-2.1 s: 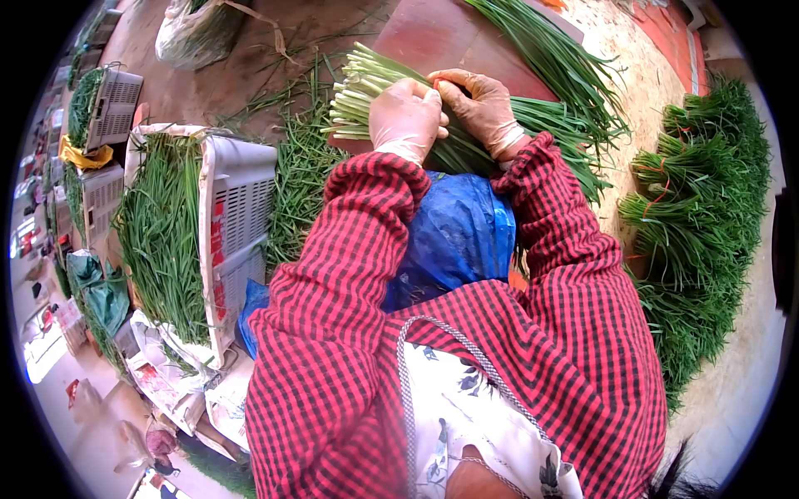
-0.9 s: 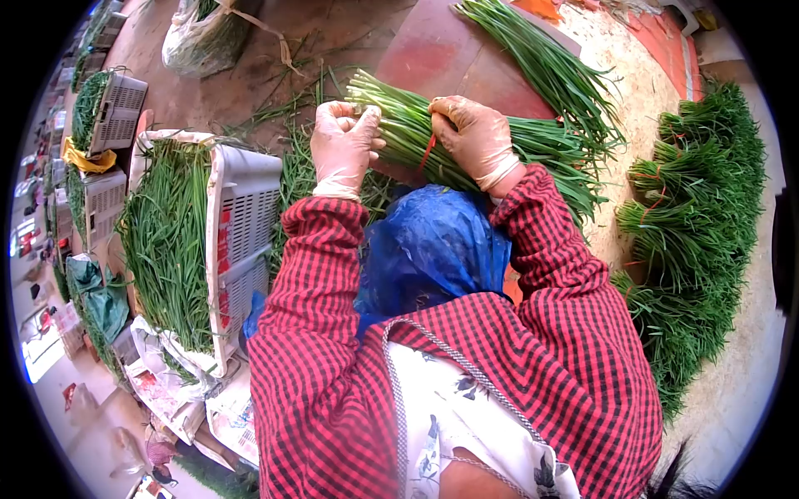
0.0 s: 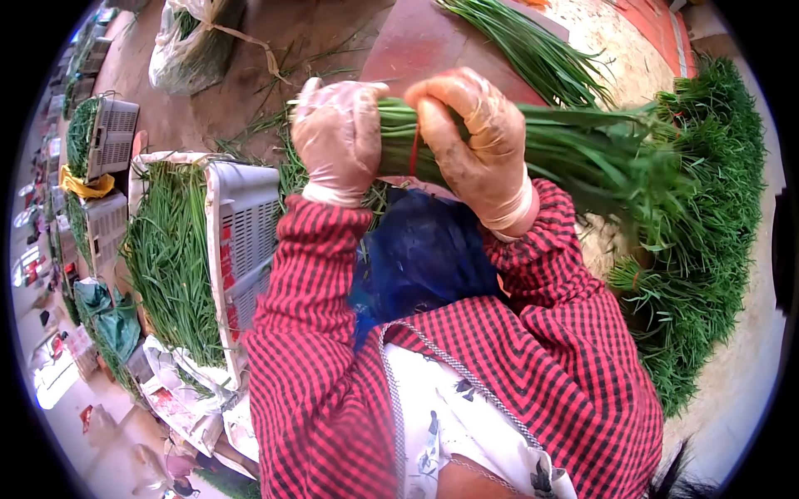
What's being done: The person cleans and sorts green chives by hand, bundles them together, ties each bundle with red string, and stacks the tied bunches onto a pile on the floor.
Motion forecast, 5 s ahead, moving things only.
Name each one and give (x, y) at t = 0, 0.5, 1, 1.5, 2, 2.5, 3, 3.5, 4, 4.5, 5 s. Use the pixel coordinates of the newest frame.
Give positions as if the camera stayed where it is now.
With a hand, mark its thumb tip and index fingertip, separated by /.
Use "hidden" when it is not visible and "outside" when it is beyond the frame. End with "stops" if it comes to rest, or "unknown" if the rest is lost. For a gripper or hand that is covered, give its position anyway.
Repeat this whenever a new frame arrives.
tied bundle of chives: (524, 147) (530, 120) (512, 102) outside (481, 12) (457, 76) (489, 89) (332, 39) (299, 5) (545, 187) (182, 368)
left hand: (370, 95)/(381, 93) (433, 168)/(414, 82) (433, 146)/(418, 81) (440, 133)/outside (395, 137)/(362, 93) (391, 163)/(348, 114) (441, 172)/(396, 99) (348, 187)/(298, 114) (327, 113)/(309, 67) (373, 194)/(435, 88) (165, 302)/(155, 278)
right hand: (426, 109)/(424, 98) (434, 138)/(437, 132) (448, 88)/(438, 94) (457, 173)/(455, 99) (379, 149)/(365, 138) (390, 148)/(384, 115) (433, 162)/(438, 172) (370, 191)/(366, 180) (313, 136)/(292, 70) unknown

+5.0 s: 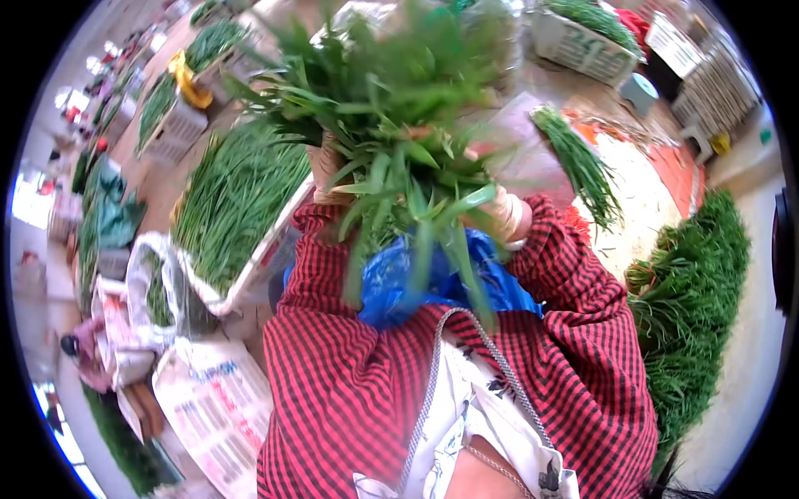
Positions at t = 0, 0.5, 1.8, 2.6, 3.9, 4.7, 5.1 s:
tied bundle of chives: (393, 131) (382, 234) (379, 271) (309, 241) (324, 241) (321, 230) (314, 225)
left hand: (346, 129)/(346, 116) (342, 228)/(355, 223) (343, 231)/(353, 225) (317, 229)/(327, 221) (307, 229)/(319, 219) (298, 243)/(310, 230) (287, 244)/(301, 230)
right hand: (474, 185)/(424, 142) (436, 197)/(431, 197) (359, 233)/(374, 220) (389, 207)/(386, 204) (357, 202)/(357, 204) (394, 153)/(393, 155) (367, 238)/(374, 242)

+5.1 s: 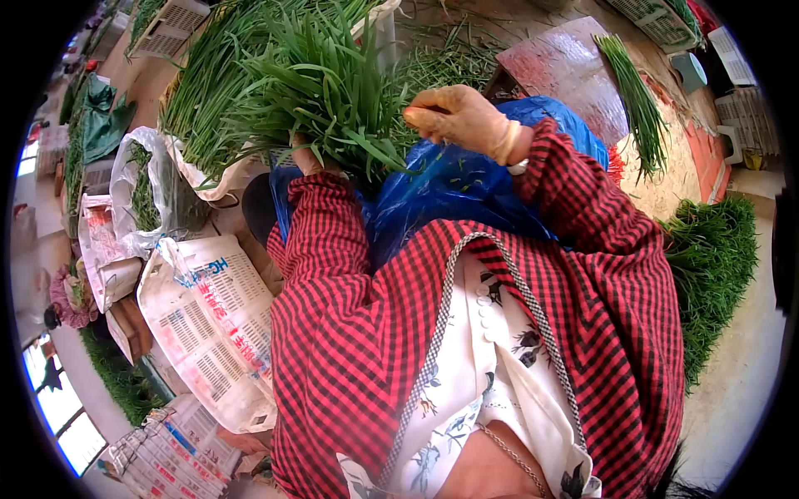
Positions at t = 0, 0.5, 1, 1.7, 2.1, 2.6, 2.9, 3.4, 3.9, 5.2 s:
tied bundle of chives: (327, 100) (334, 97) (352, 87) (360, 91) (362, 95) (331, 98) (335, 97) (343, 102) (342, 95) (363, 89)
left hand: (292, 121)/(311, 105) (292, 122)/(312, 104) (291, 111)/(307, 110) (307, 108)/(314, 107) (296, 110)/(310, 106) (285, 120)/(304, 106) (290, 125)/(305, 113) (296, 119)/(307, 106) (294, 121)/(317, 111) (309, 107)/(317, 106)
right hand: (405, 115)/(410, 122) (396, 145)/(392, 142) (372, 129)/(412, 158) (385, 133)/(380, 117) (460, 63)/(442, 51) (452, 133)/(458, 163) (421, 153)/(426, 169) (447, 94)/(442, 94) (425, 124)/(436, 124) (381, 120)/(387, 104)

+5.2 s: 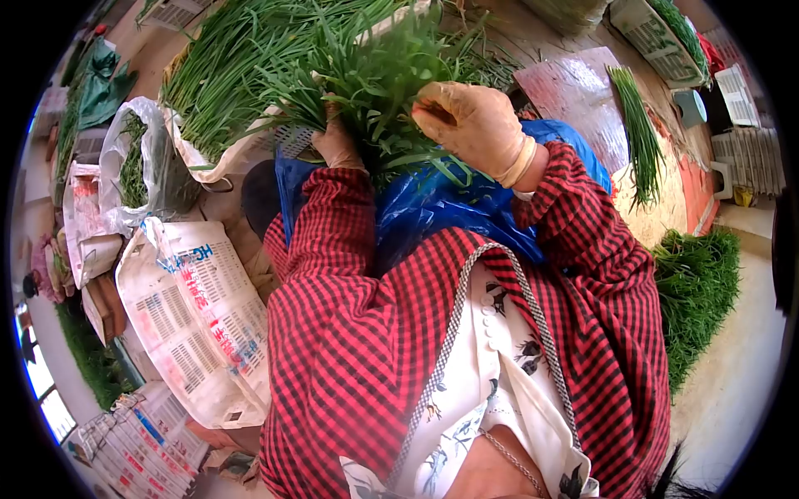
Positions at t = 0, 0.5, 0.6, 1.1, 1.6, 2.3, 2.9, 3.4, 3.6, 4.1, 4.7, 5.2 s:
tied bundle of chives: (381, 87) (379, 92) (384, 91) (405, 95) hidden (665, 318) (629, 335) (611, 334) stops
piece of red string: hidden hidden hidden hidden (566, 251) (566, 251) (566, 251) (566, 251) (566, 235) (576, 229) (591, 220) (609, 210)
left hand: (327, 96)/(334, 97) (329, 96)/(334, 98) (327, 96)/(333, 99) (319, 97)/(317, 99) outside (603, 112)/(590, 102) (485, 73)/(480, 78) (488, 80)/(481, 81) (501, 88)/(487, 88) (564, 101)/(554, 98) (594, 219)/(592, 212) (651, 207)/(647, 214)
right hand: (414, 120)/(420, 105) (425, 130)/(421, 111) (420, 129)/(421, 111) (528, 99)/(529, 62) unknown

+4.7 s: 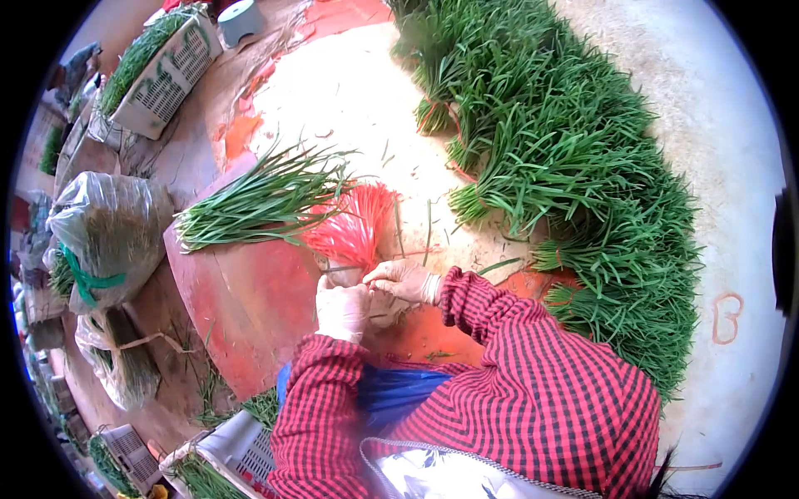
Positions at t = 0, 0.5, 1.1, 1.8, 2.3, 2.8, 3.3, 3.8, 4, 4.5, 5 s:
small loose bunch of chives: (256, 202) (256, 202) (217, 223) (200, 340) (201, 459) stops
piece of red string: (370, 287) (351, 277) (205, 295) (235, 356) hidden hidden hidden hidden hidden hidden hidden
large handful of untrimmed chives: hidden hidden hidden hidden hidden (221, 480) (216, 477) (215, 486) (214, 491) outside outside
left hand: (366, 299)/(357, 302) (323, 279)/(336, 280) (231, 344)/(230, 347) (247, 369)/(233, 359) outside (246, 485)/(219, 483) (240, 492)/(225, 488) (242, 493)/(224, 492) (239, 493)/(219, 498) outside outside
right hand: (374, 288)/(367, 281) (362, 281)/(360, 277) (221, 246)/(203, 193) (213, 335)/(199, 320) (209, 436)/(191, 426) (272, 481)/(255, 475) (237, 488)/(230, 477) (180, 476)/(181, 468) (183, 484)/(185, 481) outside (205, 461)/(194, 475)

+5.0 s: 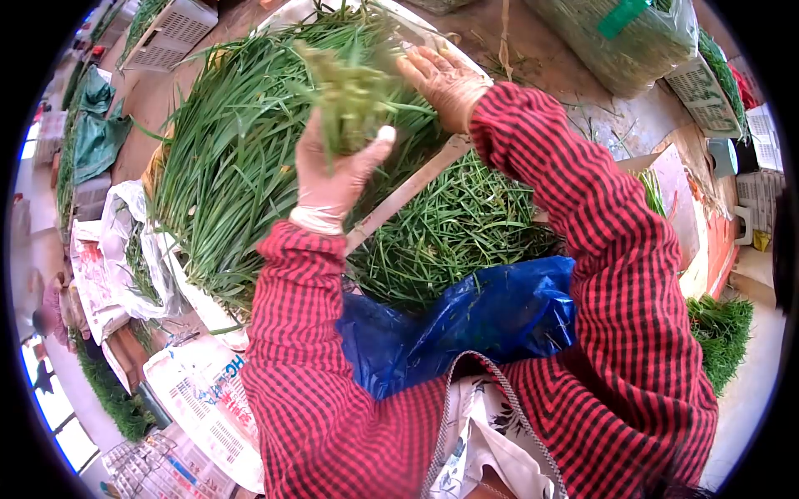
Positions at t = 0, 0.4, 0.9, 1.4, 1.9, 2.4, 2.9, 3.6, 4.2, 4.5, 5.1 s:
large handful of untrimmed chives: (350, 110) (409, 108) (274, 97) (313, 95) (292, 107) (339, 104) (306, 111) outside (499, 320) (540, 282) (493, 258)
left hand: (389, 140)/(358, 92) (427, 145)/(382, 91) (318, 117)/(282, 79) (341, 128)/(312, 83) (288, 131)/(266, 96) (372, 128)/(339, 80) (299, 126)/(298, 114) unknown
right hand: (444, 100)/(401, 61) (433, 64)/(427, 48) (306, 92)/(271, 69) (336, 107)/(355, 51) (409, 95)/(369, 59) (365, 49)/(366, 57) (391, 90)/(389, 26) unknown

